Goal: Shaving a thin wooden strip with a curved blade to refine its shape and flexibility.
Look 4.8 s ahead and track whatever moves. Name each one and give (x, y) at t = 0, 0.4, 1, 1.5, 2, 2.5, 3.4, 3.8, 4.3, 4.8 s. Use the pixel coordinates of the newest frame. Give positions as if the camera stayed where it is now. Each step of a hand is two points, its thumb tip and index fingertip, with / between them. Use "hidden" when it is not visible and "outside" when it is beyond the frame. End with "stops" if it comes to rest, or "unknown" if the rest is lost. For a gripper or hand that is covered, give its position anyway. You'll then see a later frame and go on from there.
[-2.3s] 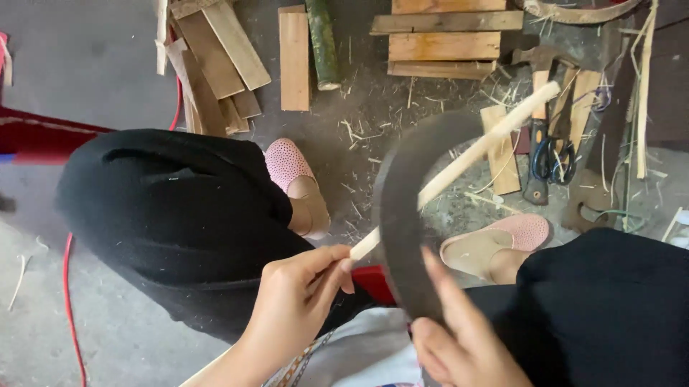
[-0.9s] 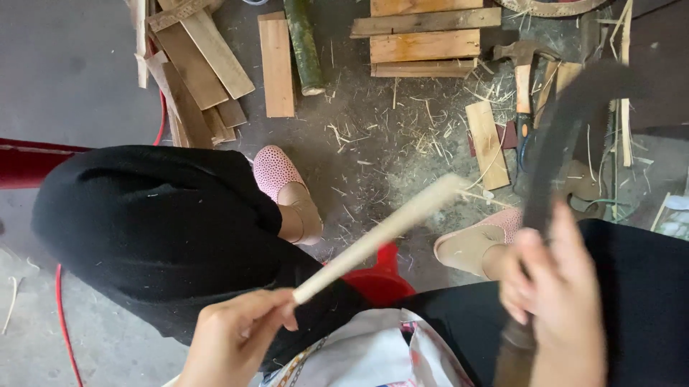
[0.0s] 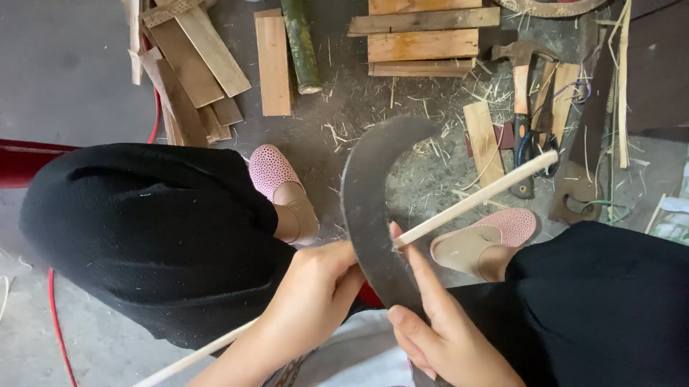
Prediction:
thin bamboo strip: (350, 270) (312, 293) (297, 331) (334, 349) (375, 232) (403, 233) (415, 216) (587, 125) (471, 163) (431, 176)
curved sickle knife: (390, 279) (522, 227) (548, 230) (561, 231) outside (477, 226) (472, 237) (514, 216) (366, 262) (408, 235)
left hand: (355, 268)/(378, 266) (305, 305)/(321, 299) (338, 314)/(362, 305) (378, 321)/(399, 299) (423, 205)/(439, 194) (448, 229)/(442, 212) (342, 264)/(328, 295) (357, 274)/(363, 293) (302, 229)/(296, 242) (268, 267)/(270, 263)
right hand: (390, 307)/(395, 230) (532, 226)/(511, 254) (650, 308)/(630, 305) (550, 242)/(567, 220) outside (494, 277)/(476, 189) (474, 275)/(474, 180) (520, 256)/(518, 171) (376, 304)/(360, 267) (418, 276)/(399, 240)

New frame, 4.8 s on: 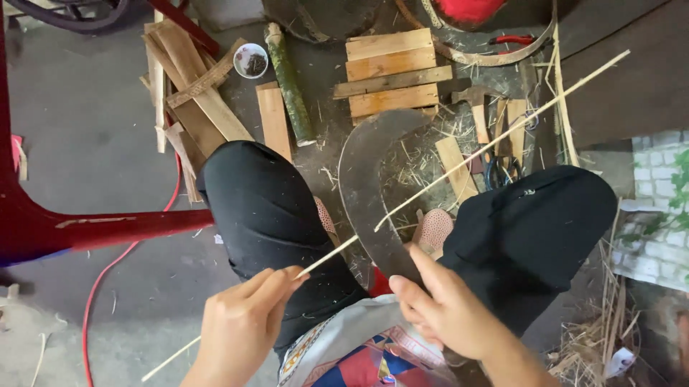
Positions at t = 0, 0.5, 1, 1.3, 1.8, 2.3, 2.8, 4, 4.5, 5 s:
thin bamboo strip: (393, 213) (362, 225) (355, 219) (357, 222) (353, 214) (382, 222) (403, 217) (380, 238) (387, 243) (350, 256)
curved sickle knife: (385, 253) (399, 241) (410, 239) (390, 250) (491, 222) (449, 217) (440, 228) (458, 229) (463, 227) (372, 278)
left hand: (295, 282)/(296, 280) (264, 287)/(268, 281) (254, 291)/(253, 284) (251, 290)/(255, 285) (275, 289)/(290, 297) (294, 292)/(306, 308) (353, 251)/(359, 271) (384, 240)/(394, 257) (387, 257)/(381, 272) (338, 270)/(337, 283)
right hand: (394, 279)/(381, 257) (407, 283)/(407, 278) (416, 270)/(409, 269) (400, 283)/(380, 268) (494, 239)/(473, 180) (451, 237)/(445, 183) (442, 250)/(445, 192) (460, 250)/(466, 193) (467, 248)/(472, 194) (375, 299)/(372, 246)

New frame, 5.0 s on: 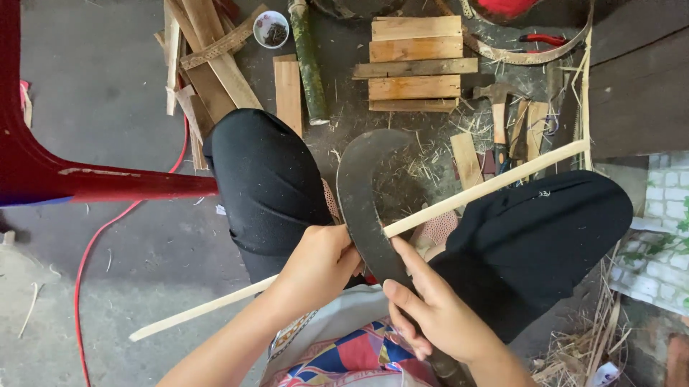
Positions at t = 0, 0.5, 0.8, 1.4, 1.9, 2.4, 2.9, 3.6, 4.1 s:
thin bamboo strip: (364, 239) (395, 240) (418, 254) (414, 303) (382, 295) (337, 260) (409, 238) (399, 294) (316, 258)
curved sickle knife: (383, 263) (379, 276) (377, 296) (347, 339) (352, 323) (384, 293) (380, 285) (332, 333) (421, 275)
left hand: (349, 251)/(348, 264) (353, 260)/(347, 280) (349, 282)/(350, 308) (322, 327)/(330, 340) (281, 343)/(290, 353) (322, 271)/(344, 275) (354, 263)/(353, 285) (313, 314)/(292, 335) (314, 263)/(331, 266)
right hand: (386, 283)/(386, 231) (382, 297)/(378, 236) (386, 320)/(380, 253) (369, 365)/(356, 290) (382, 371)/(378, 304) (391, 322)/(387, 255) (383, 308)/(380, 243) (353, 361)/(345, 284) (427, 317)/(431, 247)

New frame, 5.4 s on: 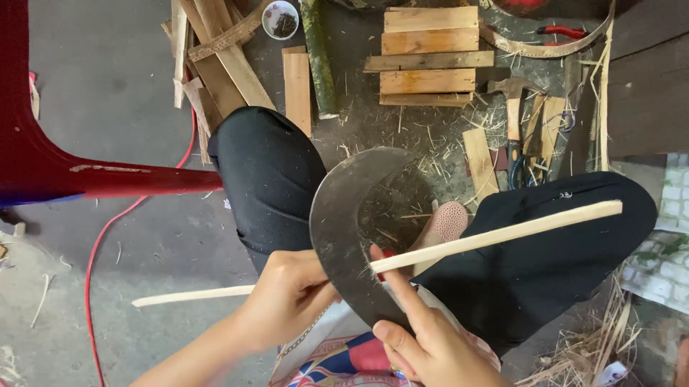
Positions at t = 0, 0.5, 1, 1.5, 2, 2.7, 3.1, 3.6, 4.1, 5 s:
thin bamboo strip: (379, 266) (277, 273) (339, 258) (365, 249) (359, 268) (384, 258) (344, 262) (324, 267) (300, 278) (303, 265)
curved sickle knife: (366, 299) (620, 253) (378, 275) (380, 273) (363, 294) (366, 294) (381, 282) (391, 269) (518, 223) (591, 227)
left hand: (342, 275)/(341, 295) (295, 262)/(309, 264) (347, 258)/(336, 288) (348, 257)/(353, 277) (341, 274)/(343, 291) (338, 273)/(331, 295) (336, 265)/(348, 270) (323, 267)/(335, 262) (316, 268)/(333, 267) (312, 254)/(329, 263)
right hand: (378, 323)/(374, 250) (621, 276)/(592, 330) (383, 299)/(384, 226) (384, 296)/(389, 225) (380, 318)/(372, 243) (379, 318)/(372, 248) (390, 310)/(389, 245) (399, 303)/(396, 242) (513, 242)/(518, 246) (597, 234)/(584, 173)

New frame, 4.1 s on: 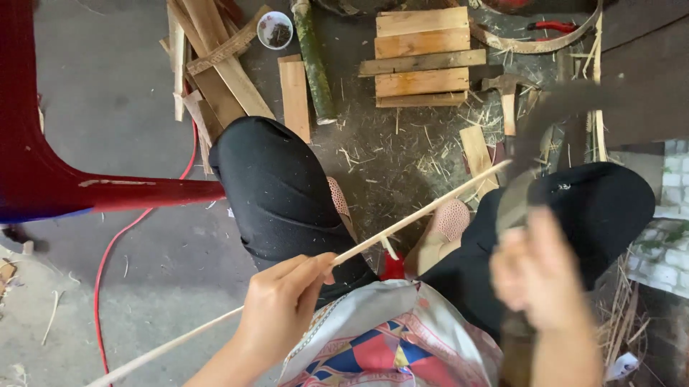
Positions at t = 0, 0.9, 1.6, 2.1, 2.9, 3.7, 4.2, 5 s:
thin bamboo strip: (301, 279) (304, 266) (383, 238) (304, 287) (328, 272) (336, 268) (374, 256) (329, 273)
curved sickle knife: (514, 215) (583, 215) (384, 273) (529, 220) (435, 228) (483, 245) (446, 249) (414, 274)
left hand: (317, 269)/(333, 267) (313, 256)/(330, 264) (344, 259)/(373, 262) (326, 280)/(339, 278) (338, 269)/(348, 283) (345, 264)/(348, 284) (401, 250)/(407, 251) (380, 249)/(385, 266)
right hand: (509, 234)/(515, 237) (588, 222)/(574, 163) (392, 295)/(378, 234) (524, 215)/(517, 218) (433, 280)/(445, 216) (494, 277)/(493, 221) (459, 273)/(441, 220) (415, 293)/(410, 221)

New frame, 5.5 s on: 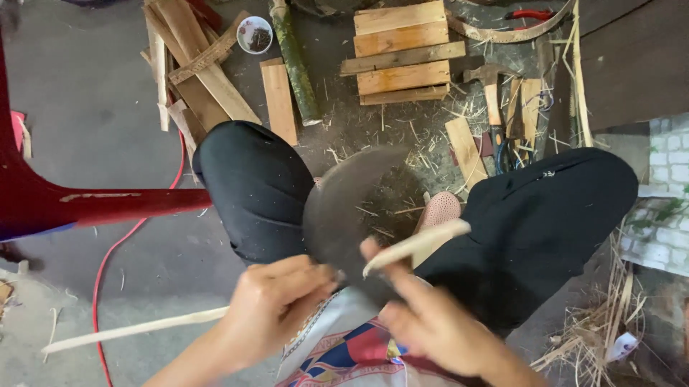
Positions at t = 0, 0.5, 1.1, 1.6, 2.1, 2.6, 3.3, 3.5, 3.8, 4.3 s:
thin bamboo strip: (280, 301) (273, 282) (289, 281) (260, 277) (296, 247) (402, 232) (407, 231) (402, 264) (385, 308) (393, 236)
curved sickle knife: (364, 282) (377, 283) (341, 295) (499, 236) (448, 240) (479, 212) (489, 210) (501, 210) (490, 208) (522, 217)
left hand: (332, 287)/(338, 278) (324, 246)/(343, 245) (306, 269)/(295, 293) (311, 240)/(320, 233) (364, 219)/(370, 212) (347, 269)/(354, 255) (351, 272)/(358, 264) (375, 292)/(374, 288) (391, 314)/(384, 304) (356, 255)/(356, 238)
right hand: (384, 310)/(371, 249) (393, 313)/(375, 264) (364, 316)/(358, 292) (498, 258)/(476, 197) (450, 258)/(429, 211) (481, 219)/(470, 170) (499, 219)/(474, 166) (510, 218)/(481, 167) (500, 209)/(466, 164) (530, 219)/(501, 157)

